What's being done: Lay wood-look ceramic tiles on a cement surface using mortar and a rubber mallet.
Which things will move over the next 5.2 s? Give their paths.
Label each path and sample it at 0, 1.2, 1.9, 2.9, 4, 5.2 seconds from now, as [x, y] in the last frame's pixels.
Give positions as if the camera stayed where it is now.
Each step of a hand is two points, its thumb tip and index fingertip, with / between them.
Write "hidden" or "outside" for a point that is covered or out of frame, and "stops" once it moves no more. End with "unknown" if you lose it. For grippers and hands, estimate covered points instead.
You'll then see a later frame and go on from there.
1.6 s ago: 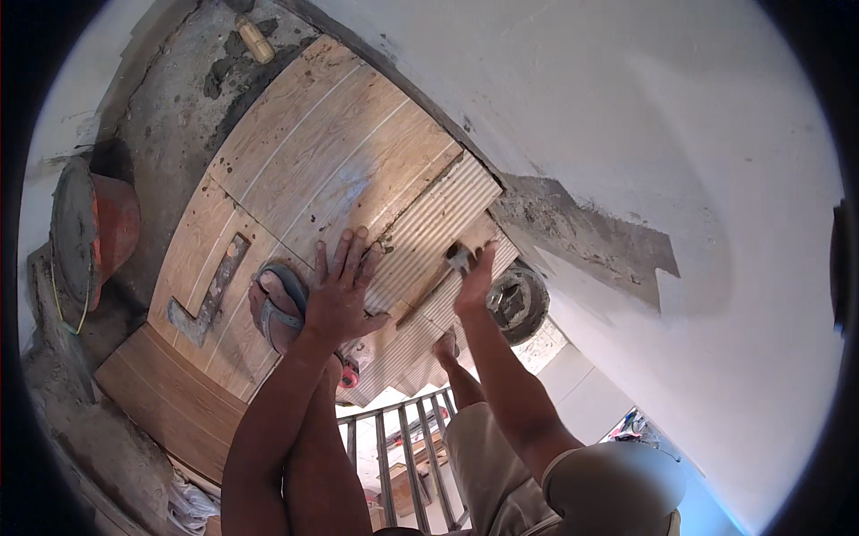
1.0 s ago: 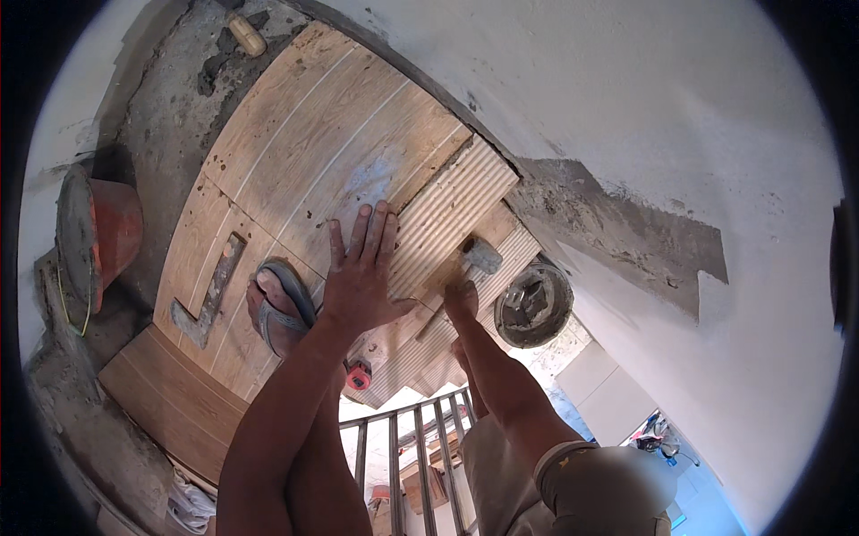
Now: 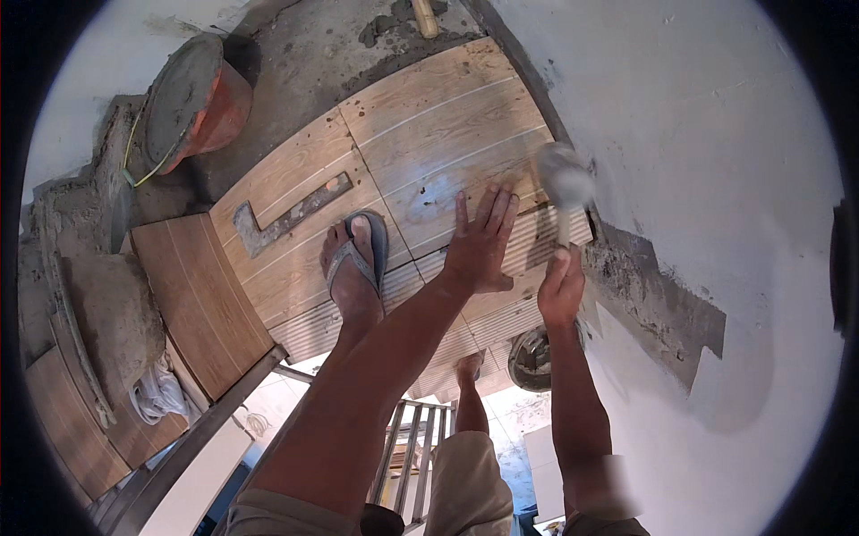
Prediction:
rubber mallet with wooden handle: [564, 208] [544, 144] [494, 100] [448, 98] [543, 128] [464, 96]
left hand: [499, 281]/[505, 197] [498, 280]/[501, 198] [500, 282]/[503, 202] [499, 280]/[502, 205] [448, 211]/[436, 121] [457, 209]/[437, 120]
right hand: [557, 249]/[550, 249] [544, 209]/[537, 215] [513, 161]/[518, 170] [476, 153]/[488, 161] [558, 202]/[551, 211] [488, 148]/[498, 156]

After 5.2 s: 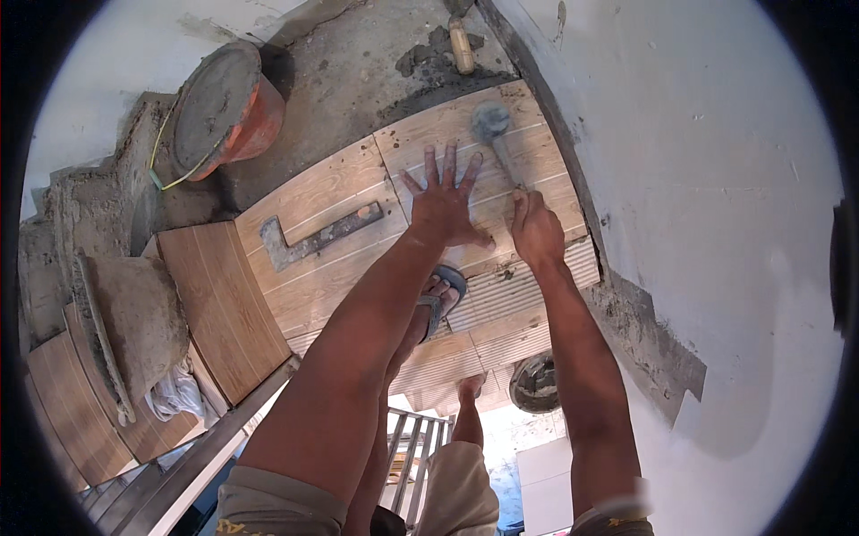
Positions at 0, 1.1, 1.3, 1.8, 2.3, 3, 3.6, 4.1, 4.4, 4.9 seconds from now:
rubber mallet with wooden handle: [502, 150] [538, 215] [528, 199] [570, 256] [539, 223] [546, 168] [546, 150] [512, 139] [538, 208] [484, 201]
right hand: [516, 194]/[524, 201] [540, 262]/[545, 259] [539, 255]/[541, 260] [564, 311]/[556, 306] [541, 271]/[542, 273] [551, 214]/[552, 220] [551, 212]/[546, 219] [523, 203]/[525, 206] [520, 246]/[519, 245] [499, 254]/[510, 254]

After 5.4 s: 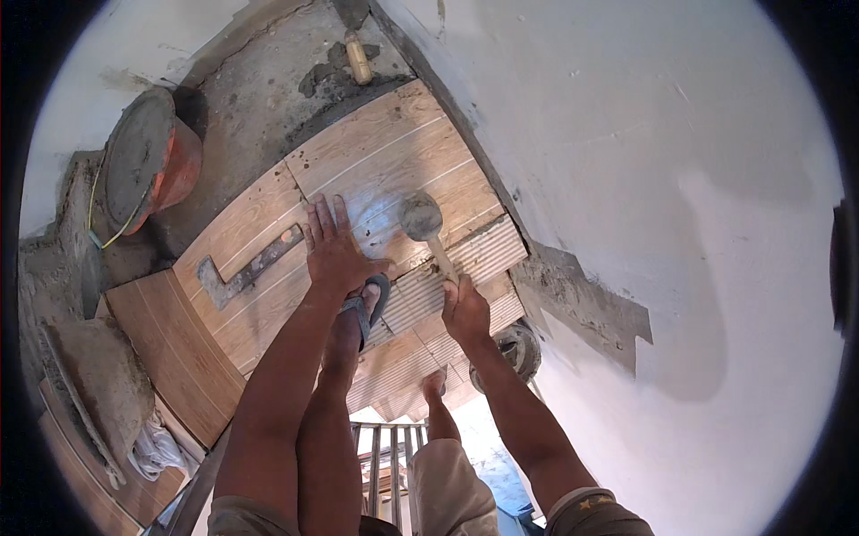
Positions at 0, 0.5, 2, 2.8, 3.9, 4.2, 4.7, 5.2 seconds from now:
rubber mallet with wooden handle: [434, 244] [424, 247] [466, 313] [440, 337] [433, 329] [469, 325] [467, 316] [470, 186]
left hand: [387, 268]/[335, 198] [382, 263]/[331, 216] [419, 336]/[403, 270] [387, 359]/[367, 298] [380, 358]/[365, 301] [399, 340]/[399, 269] [400, 340]/[404, 262] [425, 325]/[436, 244]
right hand: [444, 285]/[453, 285] [435, 294]/[437, 293] [464, 344]/[455, 354] [438, 363]/[439, 364] [436, 358]/[442, 358] [467, 354]/[466, 363] [468, 345]/[468, 348] [478, 243]/[487, 220]

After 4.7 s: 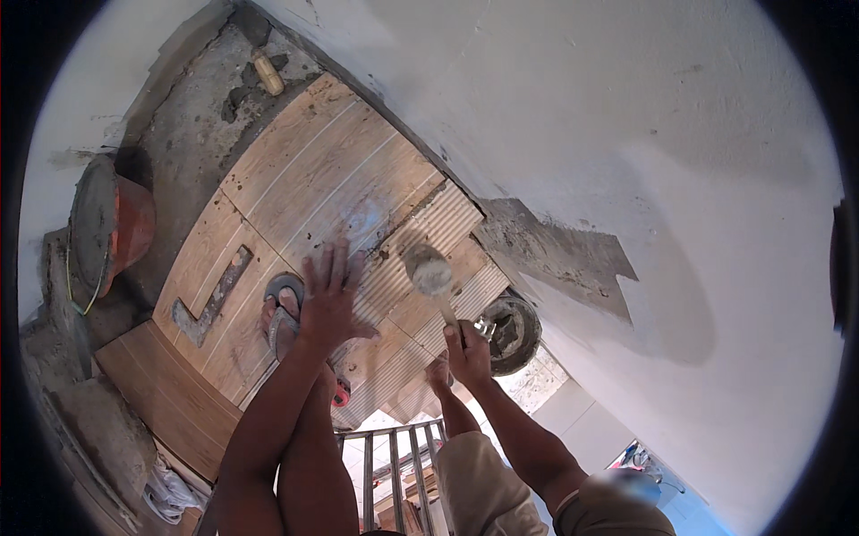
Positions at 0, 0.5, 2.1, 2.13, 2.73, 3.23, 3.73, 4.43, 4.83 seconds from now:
rubber mallet with wooden handle: [440, 296] [400, 158] [375, 138] [378, 132] [374, 132] [374, 127] [367, 136] [351, 132] [334, 129]
left hand: [377, 337]/[359, 255] [399, 315]/[386, 228] [383, 239]/[353, 159] unknown
right hand: [447, 327]/[451, 330] [422, 215]/[428, 189] [397, 179]/[405, 147] [398, 181]/[406, 147] [396, 190]/[403, 159] [391, 182]/[399, 152] [391, 176]/[396, 149] [379, 176]/[385, 153] [358, 168]/[363, 143]

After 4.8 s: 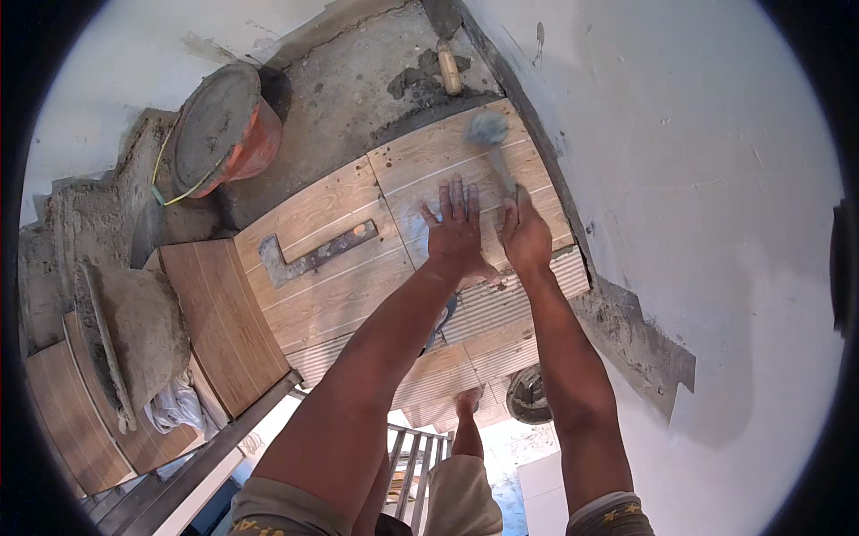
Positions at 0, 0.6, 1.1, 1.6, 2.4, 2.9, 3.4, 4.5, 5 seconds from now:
rubber mallet with wooden handle: [497, 157] [492, 144] [475, 170] [476, 180] [509, 235] [496, 239] [496, 231] [461, 180] [489, 171]
left hand: [492, 278]/[468, 191] [493, 280]/[467, 192] [492, 277]/[469, 193] [492, 274]/[468, 189] [467, 288]/[449, 207] unknown
right hand: [507, 202]/[516, 181] [496, 200]/[504, 183] [494, 214]/[503, 193] [493, 220]/[503, 203] [516, 271]/[523, 260] [510, 285]/[518, 274] [506, 281]/[512, 263] [480, 224]/[491, 212] [500, 215]/[509, 207]

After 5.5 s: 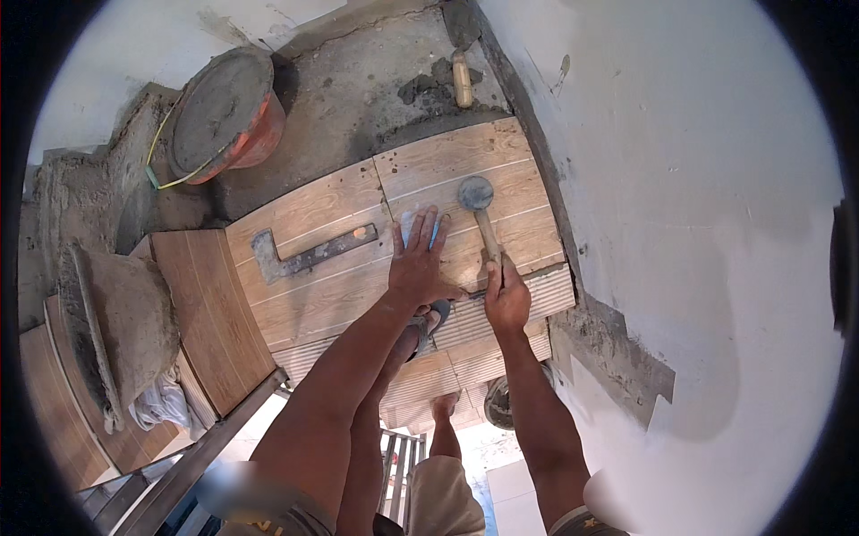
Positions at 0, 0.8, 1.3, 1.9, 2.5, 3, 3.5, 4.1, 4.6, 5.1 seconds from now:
rubber mallet with wooden handle: [483, 221] [485, 260] [484, 274] [488, 259] [528, 225] [521, 220] [514, 183] [525, 180] [499, 181] [500, 195]
left hand: [464, 299]/[447, 218] [449, 295]/[440, 216] [435, 284]/[439, 219] [409, 272]/[424, 228] [416, 283]/[427, 229] [419, 284]/[427, 223] [423, 280]/[418, 202] stops
right hand: [494, 265]/[502, 250] [492, 308]/[502, 294] [489, 321]/[499, 310] [489, 308]/[487, 300] [522, 274]/[508, 288] [526, 272]/[518, 282] [529, 230]/[541, 210] [534, 228]/[545, 209] [505, 225]/[520, 207] [507, 244]/[520, 225]

